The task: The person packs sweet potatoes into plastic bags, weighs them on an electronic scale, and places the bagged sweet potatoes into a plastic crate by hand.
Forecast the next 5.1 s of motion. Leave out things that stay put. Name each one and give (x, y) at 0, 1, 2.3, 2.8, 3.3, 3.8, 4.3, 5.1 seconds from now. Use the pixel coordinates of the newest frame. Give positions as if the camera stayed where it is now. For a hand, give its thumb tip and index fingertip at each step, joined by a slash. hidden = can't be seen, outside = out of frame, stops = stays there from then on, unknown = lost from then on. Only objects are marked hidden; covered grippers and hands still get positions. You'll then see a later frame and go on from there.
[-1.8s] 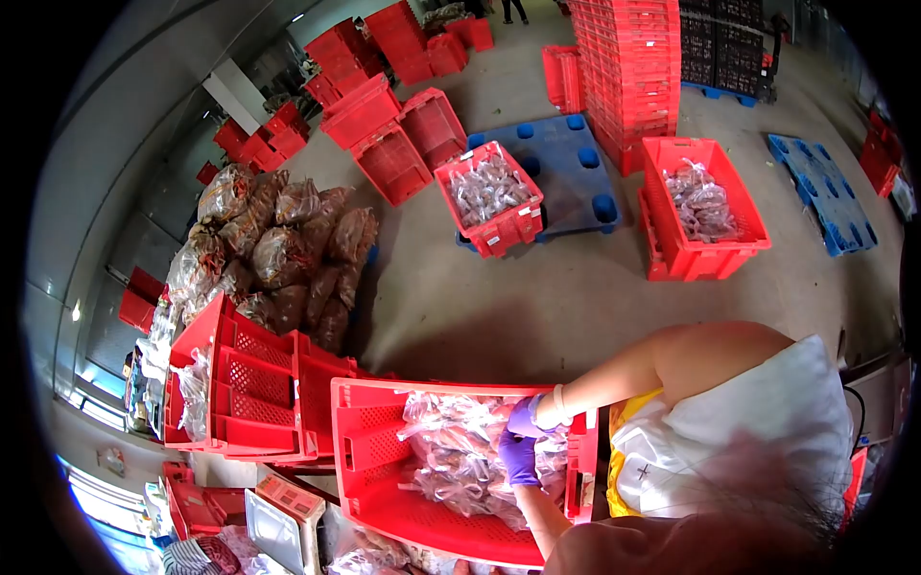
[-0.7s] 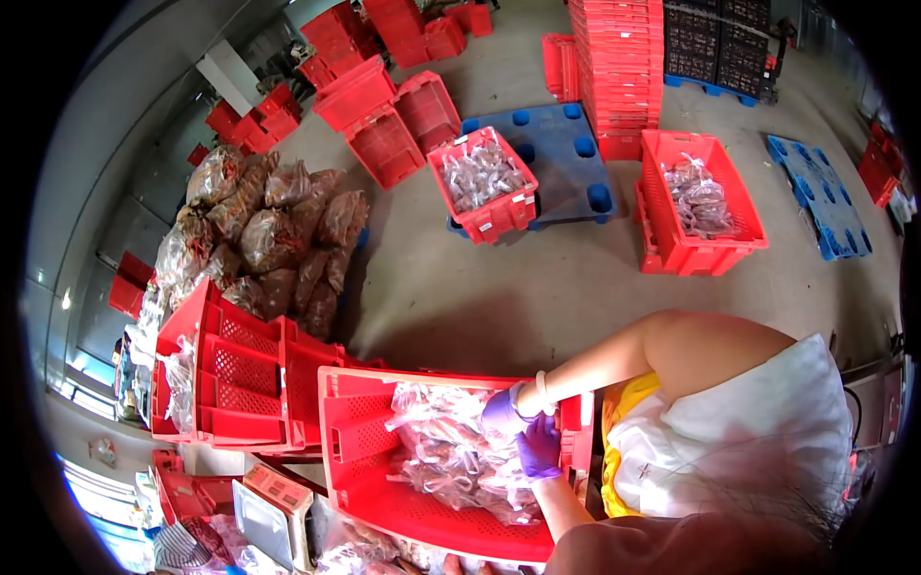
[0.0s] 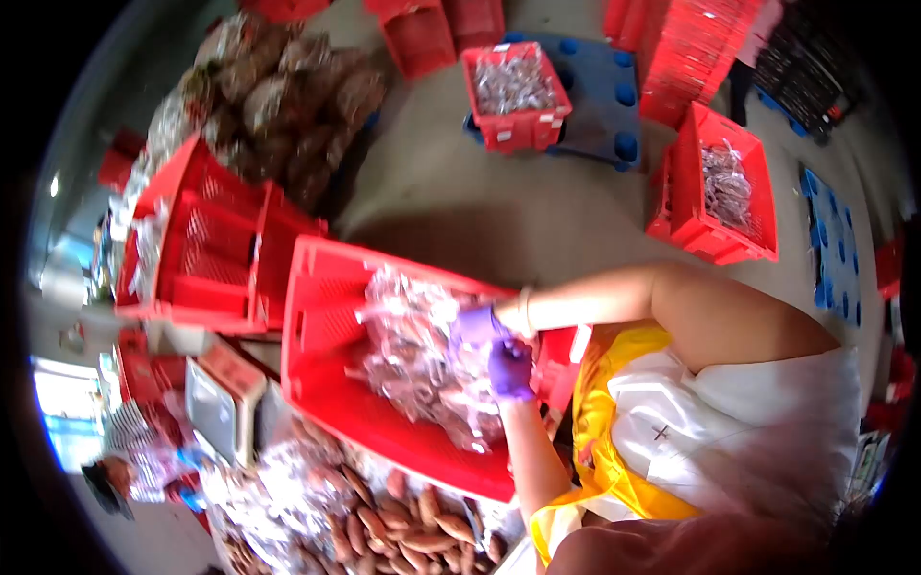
clear bag of sweet potatoes: hidden (319, 476) (319, 476) (319, 476) (319, 476) (319, 476) (319, 476) (327, 519)
knotted clear bag of sweet potatoes: (486, 359) (501, 355) (486, 381) (494, 365) (501, 344) (485, 320) stops
left hand: (495, 337)/(506, 334) (544, 350)/(535, 349) (488, 377)/(479, 390) (508, 372)/(511, 379) (488, 440)/(475, 440) (482, 438)/(472, 439) (494, 482)/(474, 480) (613, 571)/(600, 571)
right hand: (464, 343)/(451, 338) (470, 354)/(451, 340) (461, 410)/(462, 398) (475, 370)/(472, 362) (467, 346)/(472, 338) (484, 380)/(485, 375) (468, 420)/(455, 416) (315, 540)/(312, 532)

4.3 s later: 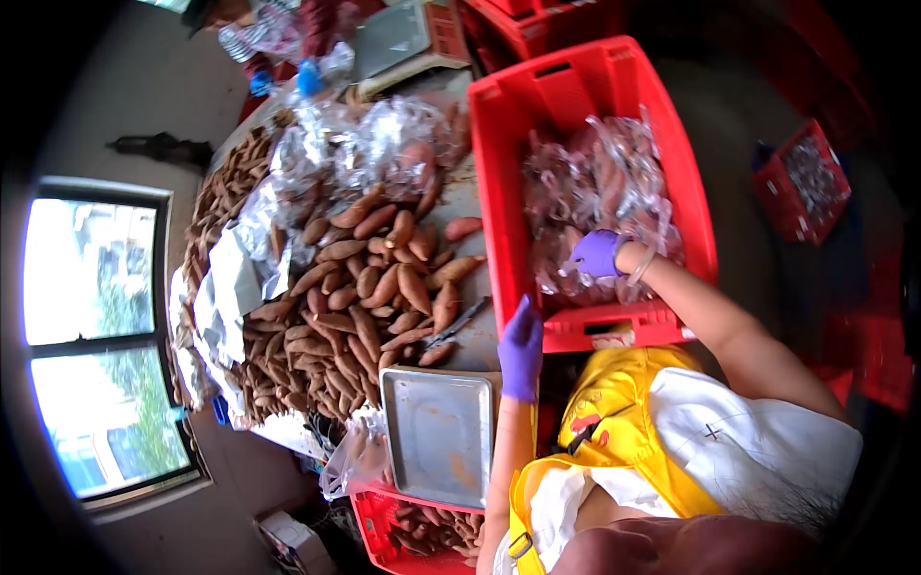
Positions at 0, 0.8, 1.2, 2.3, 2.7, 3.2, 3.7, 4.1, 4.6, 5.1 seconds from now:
clear bag of sweet potatoes: (413, 158) (377, 187) (352, 303) (432, 522) (432, 522) (411, 545) (430, 519) (449, 476) (447, 462) (451, 474)
left hand: (537, 320)/(529, 300) (492, 483)/(482, 470) (495, 505)/(483, 496) (487, 554)/(474, 553) (462, 527)/(406, 545) (397, 566)/(394, 558) (413, 523)/(400, 514) (421, 502)/(407, 496) stops
right hand: (578, 265)/(571, 252) (342, 190)/(347, 183) (278, 284)/(280, 265) (394, 463)/(359, 444) (414, 515)/(411, 478) (371, 519)/(370, 531) (408, 525)/(387, 540) (427, 484)/(434, 479) (474, 458)/(470, 453) (431, 478)/(430, 475)

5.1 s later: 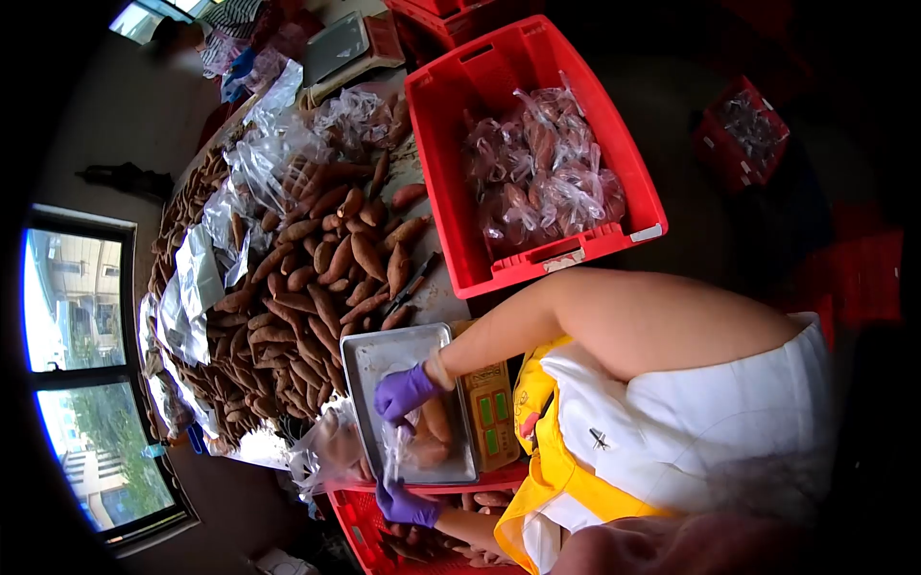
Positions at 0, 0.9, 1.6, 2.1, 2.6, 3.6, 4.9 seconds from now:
clear bag of sweet potatoes: (423, 436) (480, 132) hidden hidden hidden hidden hidden
clear bag of sweet potatoes: hidden (388, 135) (388, 135) (380, 125) (344, 188) (417, 412) (430, 417)
left hand: (391, 476)/(378, 471) (392, 370)/(387, 361) (456, 448)/(446, 438) (484, 483)/(474, 473) (375, 425)/(352, 418) (389, 482)/(367, 483) (461, 469)/(451, 484)
right hand: (400, 438)/(399, 437) (483, 96)/(470, 100) (282, 110)/(283, 123) (350, 126)/(351, 84) (207, 164)/(207, 184) (387, 353)/(384, 344) (357, 395)/(372, 402)

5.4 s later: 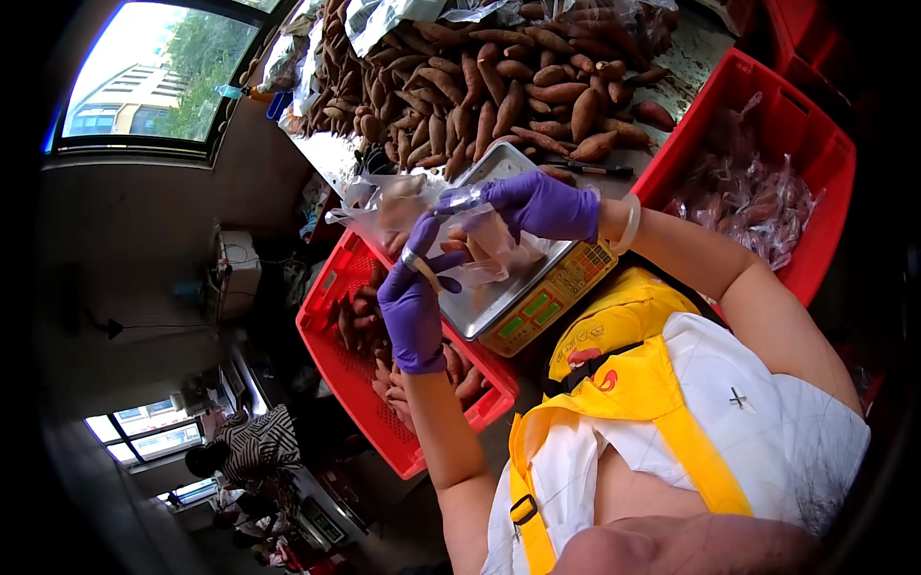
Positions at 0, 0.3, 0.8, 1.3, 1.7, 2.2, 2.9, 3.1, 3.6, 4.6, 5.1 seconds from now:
clear bag of sweet potatoes: (482, 244) (478, 271) (488, 273) (506, 277) (553, 259) (773, 164) (757, 160) stops
clear bag of long sweet potatoes: outside outside outside outside outside outside outside (536, 4) (482, 262) (450, 279) (464, 286)
left hand: (427, 265)/(424, 229) (445, 266)/(430, 234) (431, 277)/(435, 270) (466, 253)/(467, 237) (547, 216)/(563, 172) (520, 232)/(516, 215) (489, 324)/(489, 310) (473, 337)/(470, 320) (449, 245)/(416, 226) (385, 310)/(391, 297) (405, 357)/(415, 314)
right hand: (500, 220)/(465, 206) (447, 253)/(417, 232) (516, 243)/(518, 235) (466, 248)/(448, 234) (550, 231)/(542, 200) (804, 159)/(793, 148) outside outside (434, 219)/(441, 221) (439, 203)/(442, 194) (496, 277)/(479, 272)

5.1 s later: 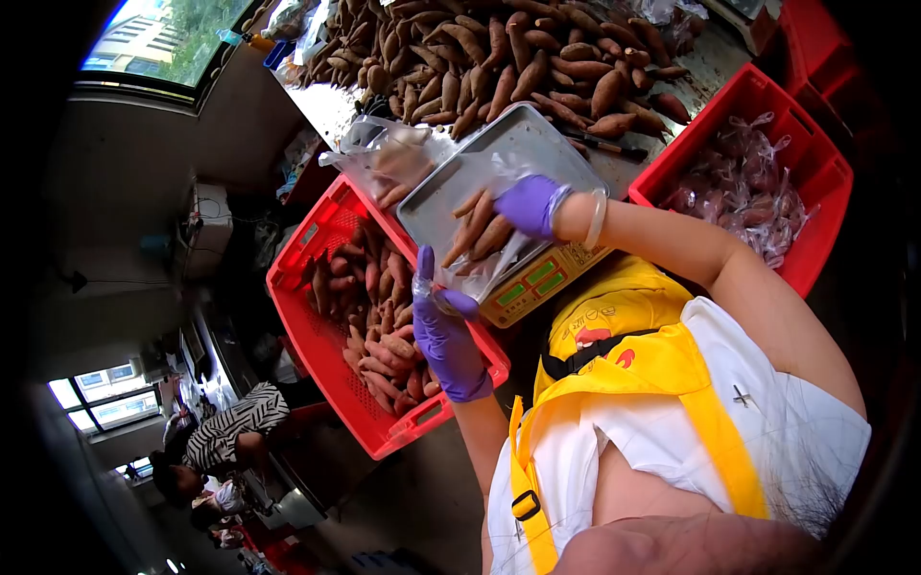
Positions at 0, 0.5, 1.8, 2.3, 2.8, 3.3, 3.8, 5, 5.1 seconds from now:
clear bag of long sweet potatoes: (482, 233) (502, 234) (498, 234) (499, 231) (460, 260) (403, 414) (413, 385) (496, 219) (496, 219)
tapered sweet potato: (609, 91) (609, 91) (609, 91) (609, 91) (563, 94) (516, 195) stops
long slender sweet potato: (472, 229) (488, 231) (495, 227) (499, 228) (461, 255) (398, 412) (403, 390) (488, 220) (488, 220)
left hand: (418, 300)/(427, 256) (436, 296)/(433, 265) (423, 294)/(398, 288) (449, 266)/(456, 254) (301, 343)/(324, 273) (289, 505)/(283, 464) (284, 483)/(273, 416) (410, 295)/(394, 283) (424, 291)/(394, 280)
right hand: (512, 230)/(494, 224) (521, 244)/(511, 223) (550, 154)/(523, 150) (493, 194)/(490, 187) (559, 72)/(536, 59) (547, 121)/(541, 93) (537, 198)/(521, 180) (547, 180)/(528, 162) (551, 168)/(534, 149)

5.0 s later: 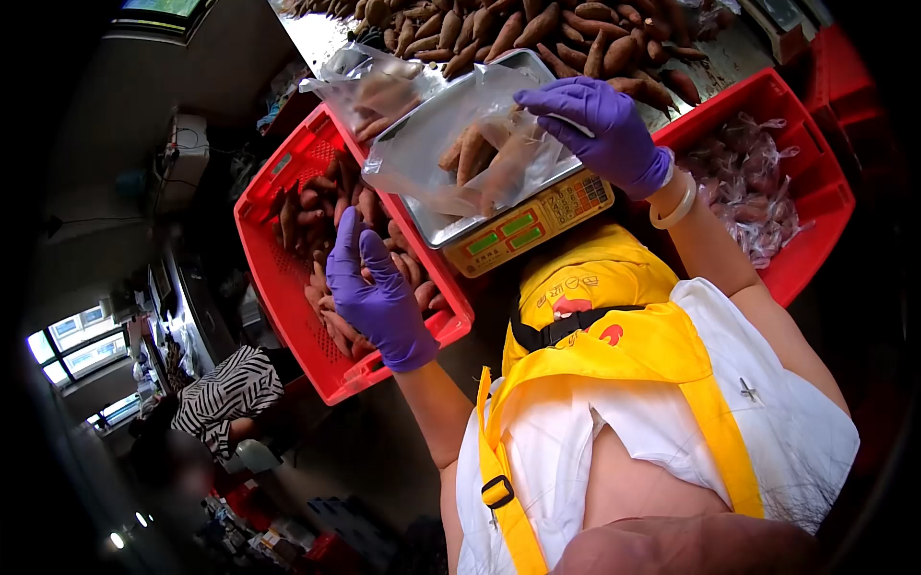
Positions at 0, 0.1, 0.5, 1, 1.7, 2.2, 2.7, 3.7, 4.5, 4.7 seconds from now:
clear bag of long sweet potatoes: (479, 158) (479, 158) (459, 165) (480, 137) (477, 170) (473, 172) (477, 177) (500, 162) (499, 161) (512, 141)
long slender sweet potato: (469, 158) (469, 158) hidden hidden (463, 173) (486, 168) (491, 171) (498, 175) (479, 180) (475, 199)
left hand: (373, 231)/(357, 216) (388, 227)/(357, 213) (426, 173)/(389, 179) (477, 119)/(357, 97) (396, 217)/(419, 197) (449, 236)/(458, 202) (459, 229)/(457, 196) (442, 225)/(444, 196) (438, 212)/(427, 201) (445, 200)/(453, 183)
right hand: (543, 124)/(525, 101) (550, 111)/(535, 87) (485, 163)/(462, 94) (509, 96)/(531, 18) (547, 144)/(540, 151) (513, 186)/(490, 170) (509, 170)/(490, 164) (528, 165)/(505, 143) (512, 182)/(495, 158) (507, 198)/(489, 175)

